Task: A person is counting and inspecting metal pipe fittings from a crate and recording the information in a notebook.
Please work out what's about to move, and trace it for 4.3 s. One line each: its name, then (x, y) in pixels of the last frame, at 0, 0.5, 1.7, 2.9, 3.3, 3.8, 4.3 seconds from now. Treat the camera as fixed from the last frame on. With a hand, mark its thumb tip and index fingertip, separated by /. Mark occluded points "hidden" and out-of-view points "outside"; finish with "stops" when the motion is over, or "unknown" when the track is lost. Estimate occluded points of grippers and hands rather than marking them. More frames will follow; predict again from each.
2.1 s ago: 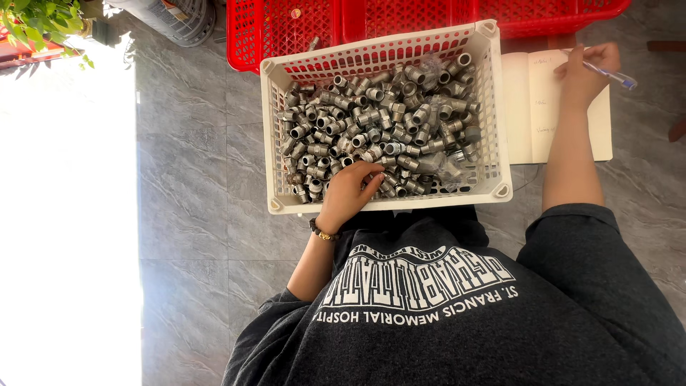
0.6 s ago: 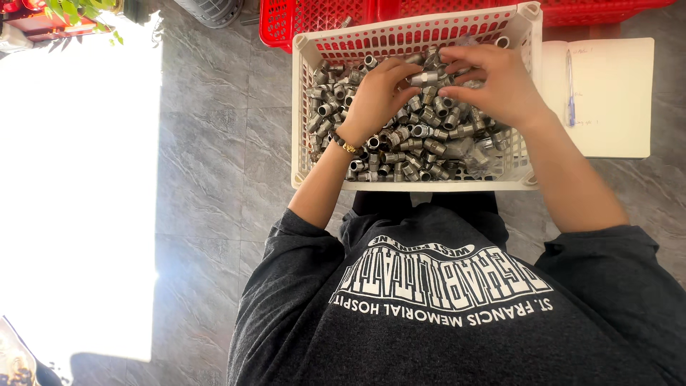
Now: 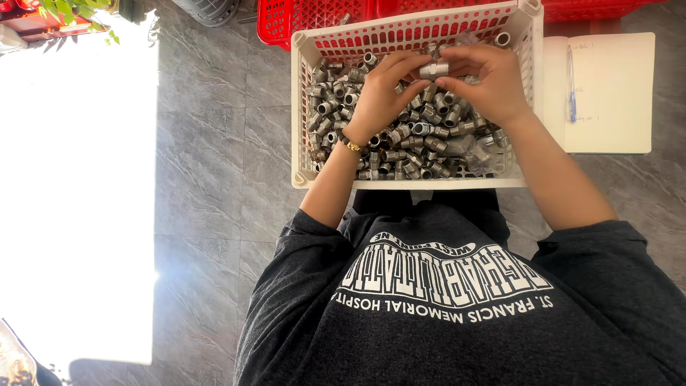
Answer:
blue and clear ballpoint pen: (571, 85) (571, 85) (571, 85) (571, 85) (570, 71) (569, 77) (622, 68)
right hand: (436, 81)/(441, 52) (423, 87)/(431, 67) (440, 83)/(445, 59) (573, 40)/(571, 34) (559, 81)/(577, 75) (569, 87)/(570, 85) (621, 85)/(631, 56)

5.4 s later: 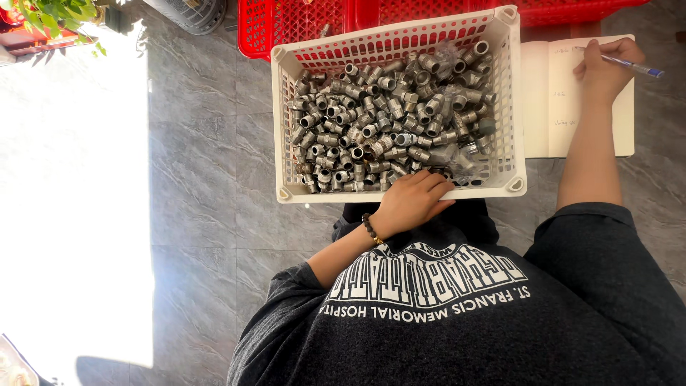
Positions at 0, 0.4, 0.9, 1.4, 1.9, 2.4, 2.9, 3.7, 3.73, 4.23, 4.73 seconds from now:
blue and clear ballpoint pen: (620, 62) (617, 62) (602, 68) hidden hidden hidden hidden hidden hidden hidden hidden
silver threaded pipe fitting: hidden hidden hidden hidden hidden (428, 84) (418, 88) (418, 98) (420, 96) (419, 92) (421, 90)
left hand: (452, 201)/(448, 188) (444, 199)/(446, 189) (443, 199)/(446, 188) (455, 206)/(452, 175) (444, 119)/(434, 105) (423, 99)/(423, 78) (411, 103)/(411, 78) (415, 108)/(421, 86) (415, 107)/(419, 86) (412, 108)/(411, 87) (413, 106)/(414, 85)
right hand: (592, 39)/(604, 53) (588, 40)/(598, 56) (577, 44)/(584, 44) (571, 61)/(555, 51) (503, 65)/(493, 65) (446, 99)/(448, 65) (422, 103)/(422, 79) (414, 111)/(417, 89) (415, 110)/(418, 87) (424, 106)/(426, 83) (423, 103)/(424, 81)

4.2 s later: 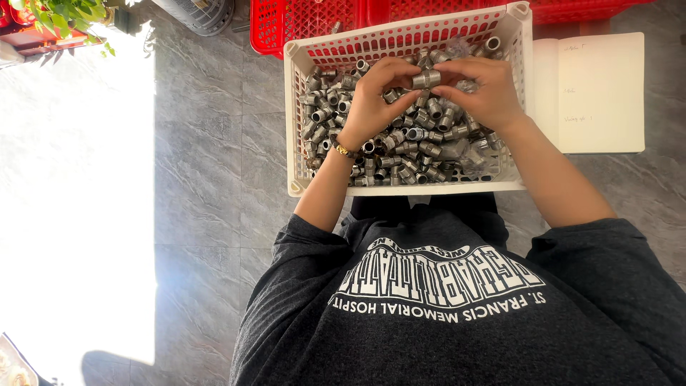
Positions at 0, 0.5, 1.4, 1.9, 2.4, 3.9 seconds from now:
silver threaded pipe fitting: (427, 79) (429, 77) (375, 11) hidden hidden (311, 31)
left hand: (420, 93)/(420, 72) (421, 91)/(422, 69) (369, 21)/(365, 4) outside outside (449, 185)/(451, 180)
right hand: (431, 92)/(434, 69) (431, 89)/(433, 67) (504, 35)/(503, 23) (515, 105)/(531, 98) (526, 92)/(532, 93) (617, 29)/(621, 44)

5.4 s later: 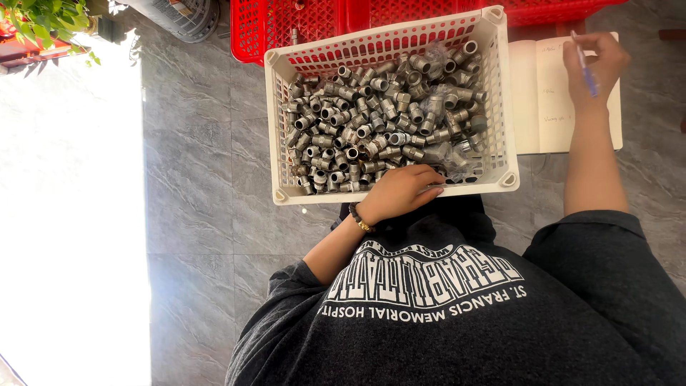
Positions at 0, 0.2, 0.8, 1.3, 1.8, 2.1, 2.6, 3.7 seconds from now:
blue and clear ballpoint pen: (584, 64) (549, 78) (539, 95) stops
shiny silver pipe fitting: hidden hidden hidden (418, 116) (412, 87) (412, 86) (411, 97) (415, 87)
left hand: (440, 190)/(442, 183) (440, 191)/(442, 184) (405, 145)/(399, 128) (415, 124)/(417, 112) (403, 98)/(408, 76) (404, 99)/(406, 75) (405, 104)/(417, 81) (407, 99)/(408, 79)
right hand: (568, 41)/(571, 41) (554, 62)/(540, 56) (542, 47)/(529, 42) (455, 82)/(450, 73) (417, 99)/(416, 75) (417, 99)/(418, 69) (404, 105)/(410, 86) (421, 91)/(425, 74)

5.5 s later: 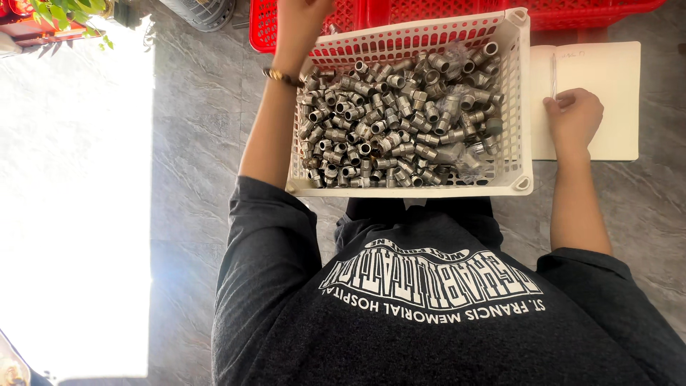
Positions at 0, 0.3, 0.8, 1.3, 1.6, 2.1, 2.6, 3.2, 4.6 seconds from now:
blue and clear ballpoint pen: (554, 86) (608, 79) (657, 78) (626, 75) (624, 74) (620, 73) (560, 89) (555, 105) (555, 105)
left hand: (346, 6)/(349, 3) (424, 168)/(433, 158) (436, 187)/(442, 182) (434, 185)/(438, 181) (433, 184)/(437, 180) (433, 184)/(438, 180) (433, 189)/(439, 187) (416, 103)/(417, 97) (422, 107)/(424, 82)
right hand: (548, 99)/(557, 97) (601, 87)/(628, 59) (671, 51)/(645, 61) (597, 52)/(612, 62) (597, 54)/(608, 65) (598, 56)/(608, 66) (570, 71)/(560, 60) (579, 48)/(567, 33) (423, 108)/(426, 86)

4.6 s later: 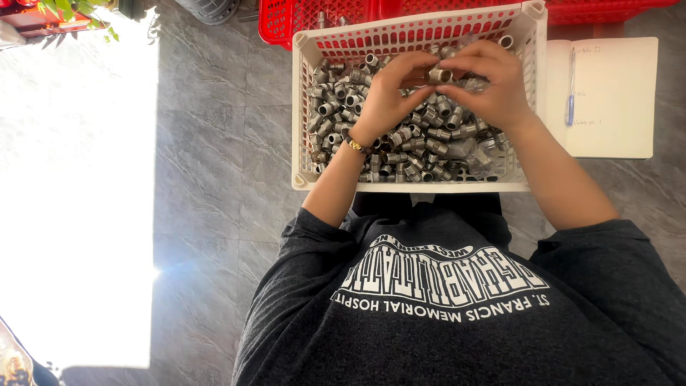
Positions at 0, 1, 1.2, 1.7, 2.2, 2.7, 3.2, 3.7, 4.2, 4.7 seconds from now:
blue and clear ballpoint pen: (571, 87) (571, 87) (571, 87) (571, 87) (571, 87) (571, 87) (572, 72) (620, 75) (676, 61) (644, 58)
left hand: (434, 88)/(438, 60) (440, 89)/(445, 66) (440, 88)/(443, 65) (434, 85)/(436, 58) (433, 87)/(433, 61) outside outside (448, 184)/(450, 176) (453, 182)/(457, 182) (451, 179)/(456, 180)
right hand: (435, 88)/(439, 65) (441, 86)/(437, 67) (438, 84)/(440, 67) (444, 84)/(450, 62) (445, 83)/(447, 61) (587, 19)/(582, 13) (561, 77)/(575, 76) (617, 80)/(622, 54) outside/(668, 39) (615, 35)/(625, 53)

